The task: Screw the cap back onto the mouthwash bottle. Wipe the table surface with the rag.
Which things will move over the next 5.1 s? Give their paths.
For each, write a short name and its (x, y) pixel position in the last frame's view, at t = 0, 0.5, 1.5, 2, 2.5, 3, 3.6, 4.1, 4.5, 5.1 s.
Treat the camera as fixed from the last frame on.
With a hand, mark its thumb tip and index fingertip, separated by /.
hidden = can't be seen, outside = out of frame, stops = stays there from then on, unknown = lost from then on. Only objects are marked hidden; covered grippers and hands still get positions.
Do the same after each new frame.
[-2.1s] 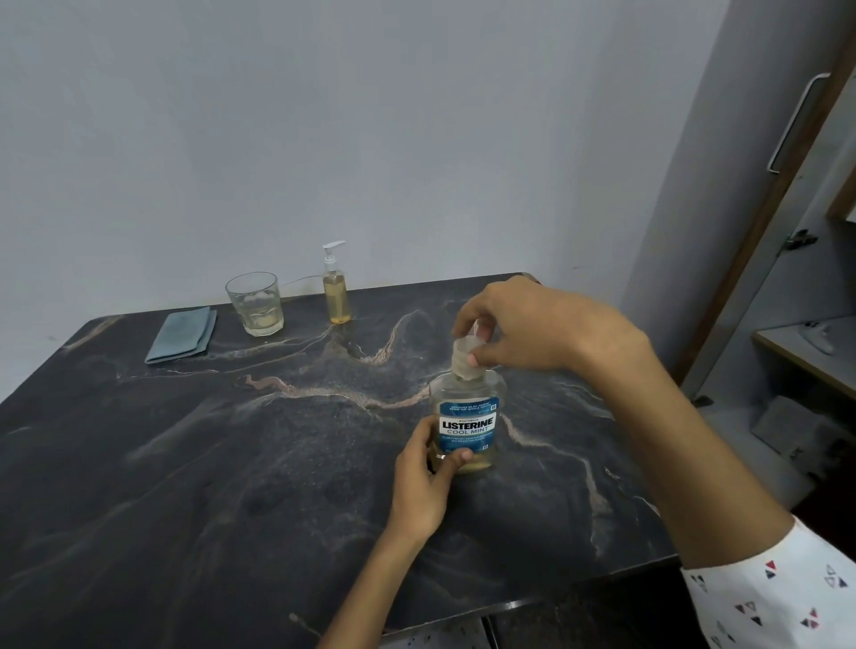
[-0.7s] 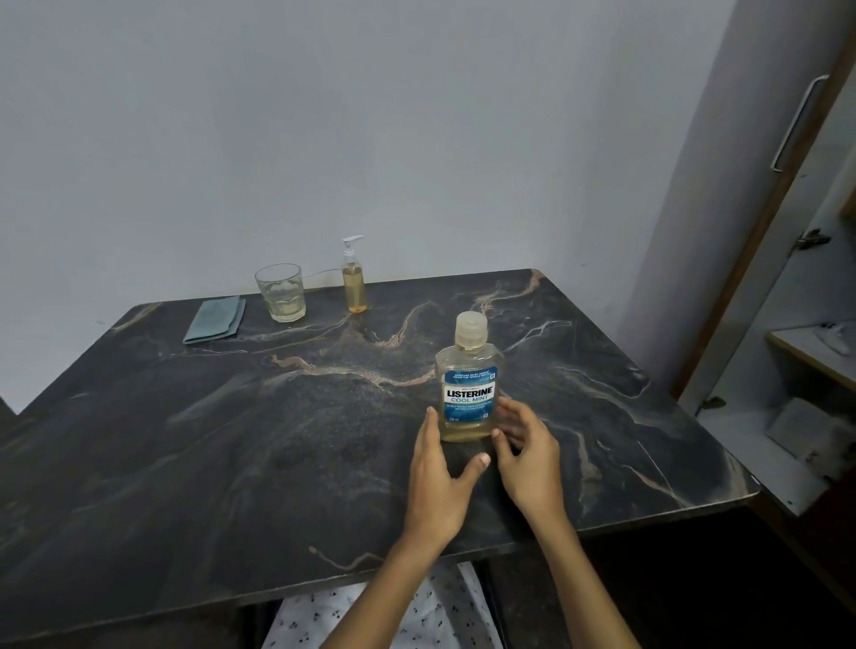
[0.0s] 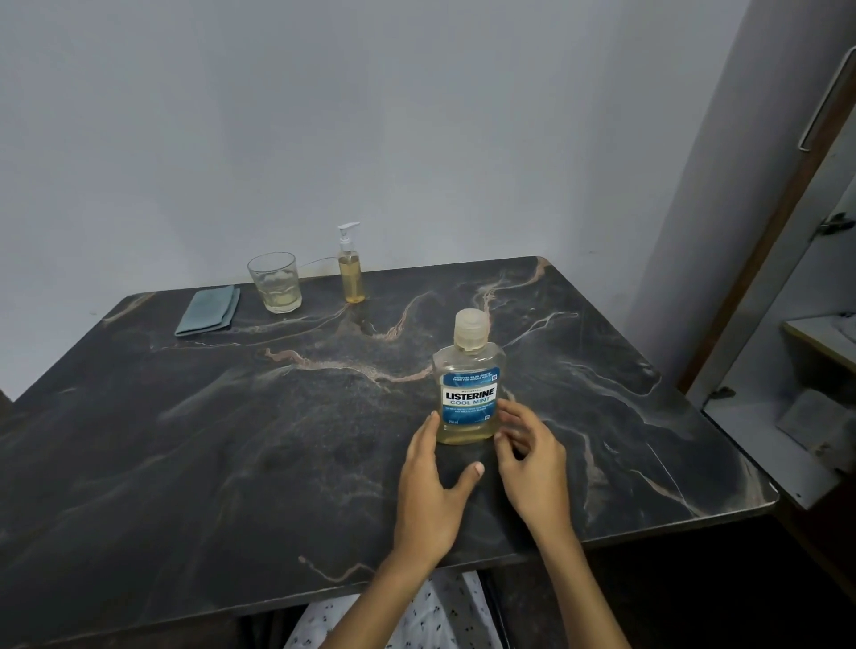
Listerine mouthwash bottle: (469, 393) (467, 369) (420, 256) stops
translucent mouthwash cap: (471, 328) (474, 305) (418, 215) stops
folded blue rag: (207, 310) (207, 310) (207, 310) (207, 310) (207, 310) (207, 310) (207, 310) (205, 304) (191, 314) (160, 366)
left hand: (478, 464)/(433, 407) (477, 424)/(440, 383) (434, 283)/(404, 270) (432, 288)/(400, 273) (410, 329)/(374, 296) (327, 374)/(286, 341) (221, 365)/(180, 344) (203, 323)/(183, 309) (197, 337)/(196, 337) (188, 439)/(167, 440)
right hand: (499, 437)/(496, 398) (480, 413)/(486, 370) (434, 282)/(435, 263) (440, 289)/(437, 265) (433, 321)/(455, 293) (347, 373)/(365, 333) (234, 371)/(252, 336) (215, 321)/(205, 304) (205, 338)/(199, 336) (198, 428)/(193, 403)

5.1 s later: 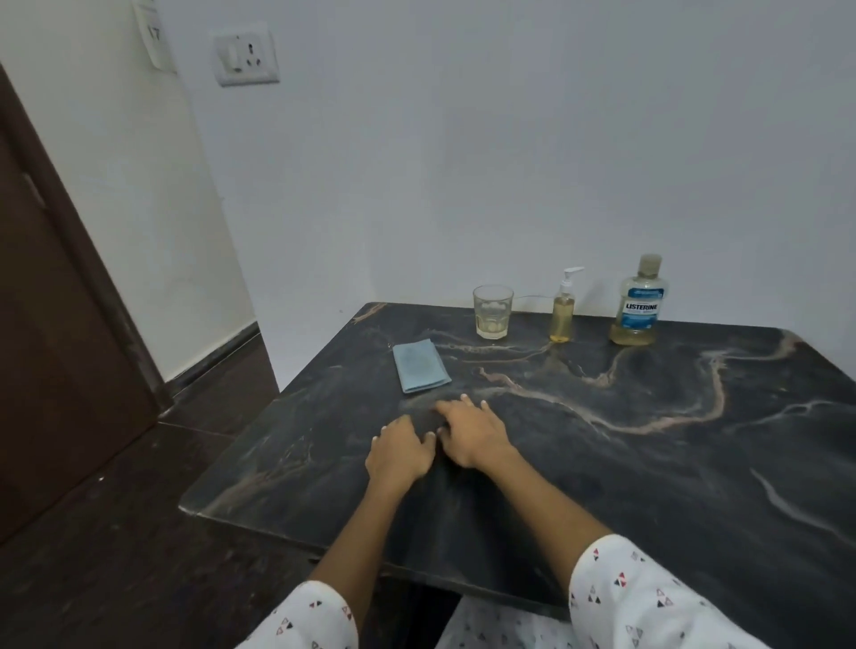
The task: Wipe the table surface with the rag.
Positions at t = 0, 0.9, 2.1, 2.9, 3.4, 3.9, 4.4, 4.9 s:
folded blue rag: (420, 365) (409, 354) (294, 420) (245, 451) (313, 440) (412, 431) (470, 440) (410, 509)
left hand: (431, 431)/(410, 427) (409, 367)/(406, 365) (277, 471)/(202, 483) (215, 486)/(169, 494) (264, 499)/(211, 507) (306, 498)/(246, 508) (318, 497)/(260, 506) (321, 497)/(263, 501)
right hand: (440, 424)/(434, 401) (415, 371)/(412, 355) (317, 421)/(304, 410) (270, 469)/(234, 445) (342, 457)/(306, 430) (436, 448)/(404, 418) (497, 462)/(460, 429) (453, 539)/(397, 497)

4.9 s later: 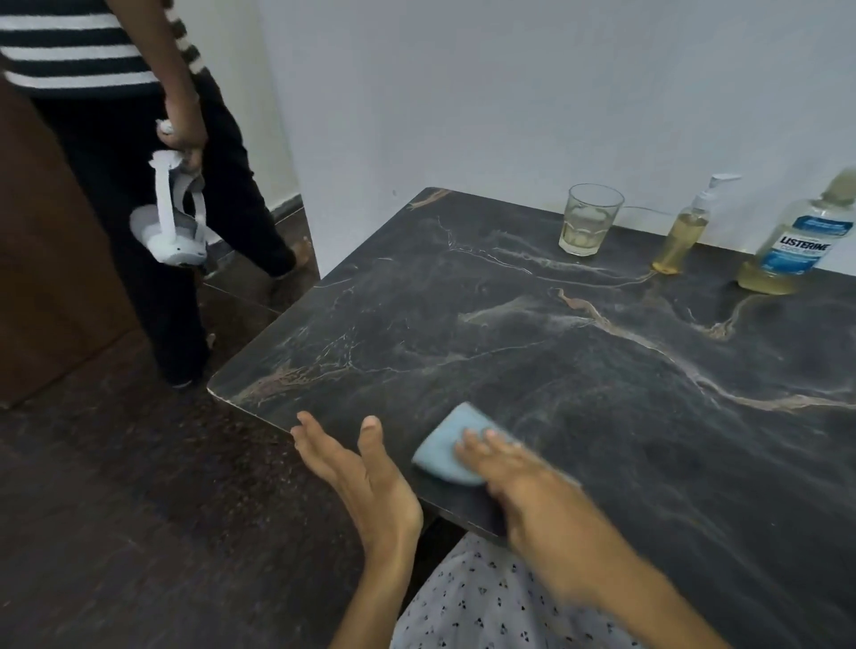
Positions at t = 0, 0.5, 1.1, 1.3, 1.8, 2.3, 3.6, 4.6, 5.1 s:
folded blue rag: (468, 450) (414, 414) (494, 426) (542, 517) (623, 446) (800, 471) outside outside outside
left hand: (366, 420)/(298, 405) (361, 413)/(301, 404) (388, 424)/(324, 405) (417, 439)/(348, 413) (564, 489)/(469, 440) (619, 511)/(528, 437) outside outside (766, 417)/(687, 364)
right hand: (509, 486)/(451, 430) (422, 439)/(389, 392) (470, 447)/(462, 400) (519, 558)/(511, 499) (590, 463)/(599, 412) (761, 468)/(775, 427) outside outside outside

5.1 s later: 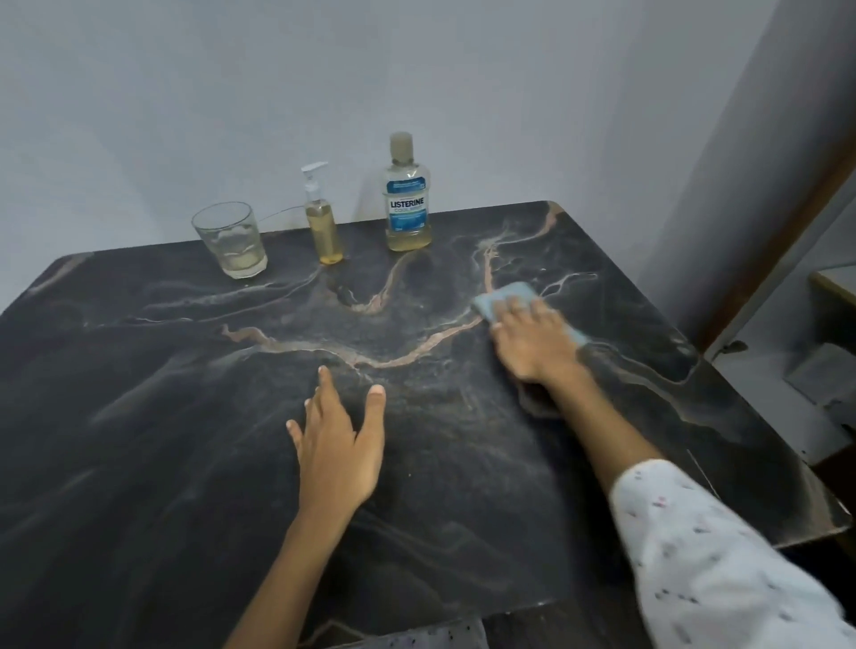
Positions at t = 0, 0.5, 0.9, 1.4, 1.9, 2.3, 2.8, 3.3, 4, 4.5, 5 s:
folded blue rag: (522, 313) (521, 372) (266, 442) (275, 360) (202, 352) outside outside (74, 322) (138, 313) (237, 300) (344, 289)
left hand: (373, 384)/(317, 361) (322, 398)/(264, 378) (201, 437)/(136, 419) outside outside outside outside outside (62, 371)/outside (147, 341)/(82, 343) (233, 315)/(182, 309)
right hand: (498, 321)/(501, 295) (514, 395)/(502, 354) (249, 477)/(232, 437) (257, 376)/(264, 347) (196, 374)/(195, 337) outside outside (70, 330)/(62, 311) (118, 329)/(106, 312) (225, 308)/(209, 291) (343, 299)/(330, 278)

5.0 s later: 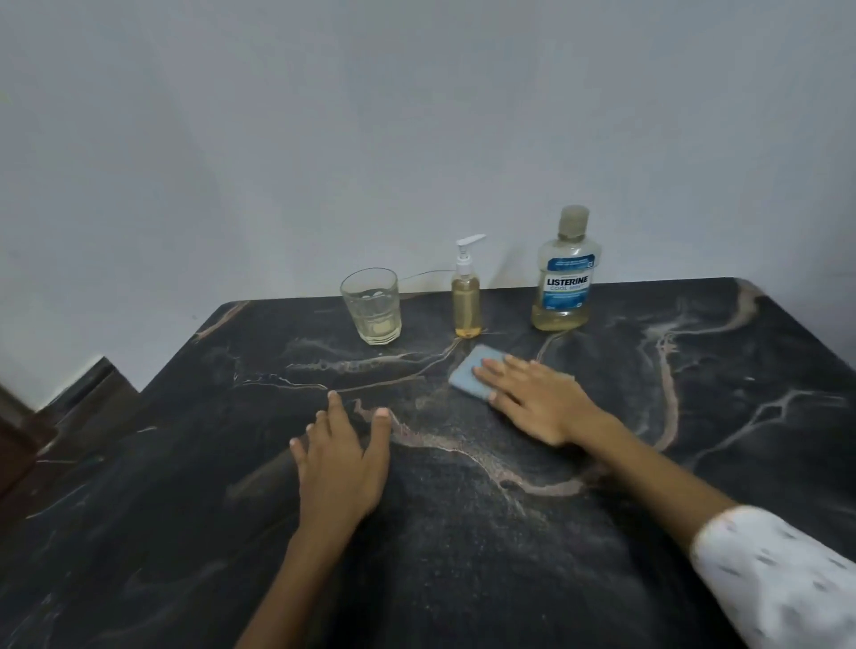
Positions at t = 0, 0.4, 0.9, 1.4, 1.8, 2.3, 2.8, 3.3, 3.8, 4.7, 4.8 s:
Listerine mouthwash bottle: (566, 281) (566, 281) (566, 281) (566, 281) (566, 281) (564, 281) (569, 234) (576, 266) (593, 286) (600, 290) (600, 290)
translucent mouthwash cap: (574, 222) (574, 222) (574, 222) (574, 222) (574, 222) (572, 221) (574, 156) (585, 200) (603, 222) stops
folded blue rag: (488, 376) (535, 484) (569, 437) (736, 375) (855, 413) (638, 314) (634, 298) (661, 387) (661, 421) (507, 333) (495, 309)
small pump bottle with yellow liquid: (465, 297) (465, 297) (465, 297) (465, 297) (465, 297) (465, 297) (465, 297) (465, 297) (465, 297) (456, 259) (447, 233)
left hand: (377, 406)/(325, 387) (431, 427)/(377, 397) (510, 397)/(457, 365) (615, 376)/(558, 341) (592, 318)/(536, 279) (572, 295)/(548, 271) (570, 242)/(549, 219) (578, 275)/(564, 252) (592, 296)/(577, 274) (476, 270)/(462, 270) (469, 242)/(452, 240)
right hand: (487, 390)/(472, 360) (533, 520)/(499, 469) (561, 464)/(534, 420) (725, 387)/(708, 353) outside/(839, 393) (639, 325)/(623, 306) (621, 306)/(618, 288) (674, 409)/(642, 374) (678, 455)/(641, 413) (491, 343)/(493, 313) (479, 317)/(486, 295)

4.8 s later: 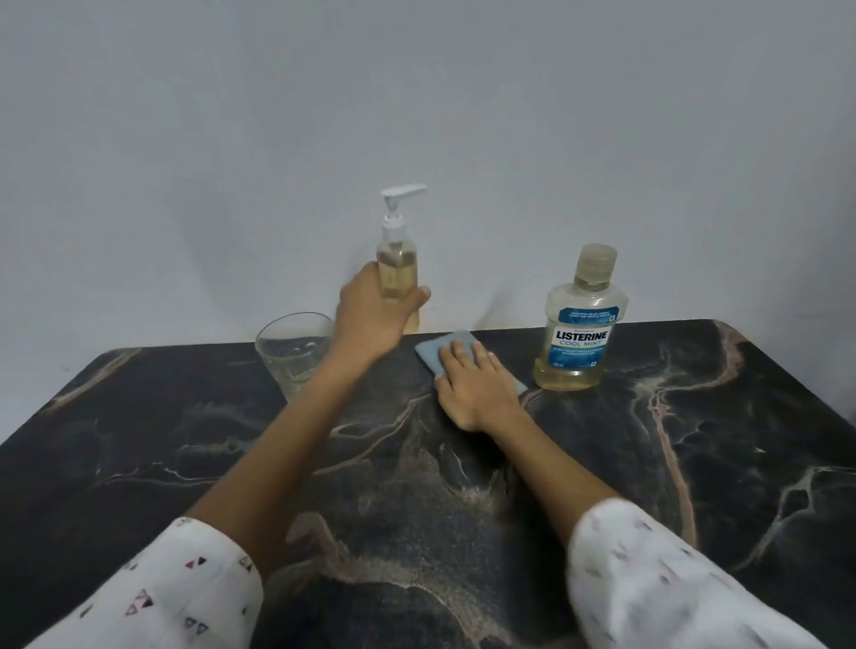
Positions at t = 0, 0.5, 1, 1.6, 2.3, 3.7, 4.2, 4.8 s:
folded blue rag: (457, 360) (480, 452) (491, 528) (450, 540) (225, 442) (168, 495) (67, 435) (67, 464)
small pump bottle with yellow liquid: (397, 270) (421, 332) (440, 343) stops
clear drinking glass: (294, 351) (294, 351) (294, 351) (294, 351) (173, 304) (304, 359) stops
left hand: (426, 283)/(404, 279) (449, 346)/(433, 335) (463, 355)/(444, 341) (334, 375)/(220, 348) (205, 297)/(128, 257) (19, 411)/outside outside outside
right hand: (438, 371)/(445, 341) (484, 484)/(458, 427) (490, 578)/(447, 516) (454, 597)/(414, 532) (207, 466)/(202, 432) (152, 521)/(148, 466) outside (36, 490)/(37, 460)

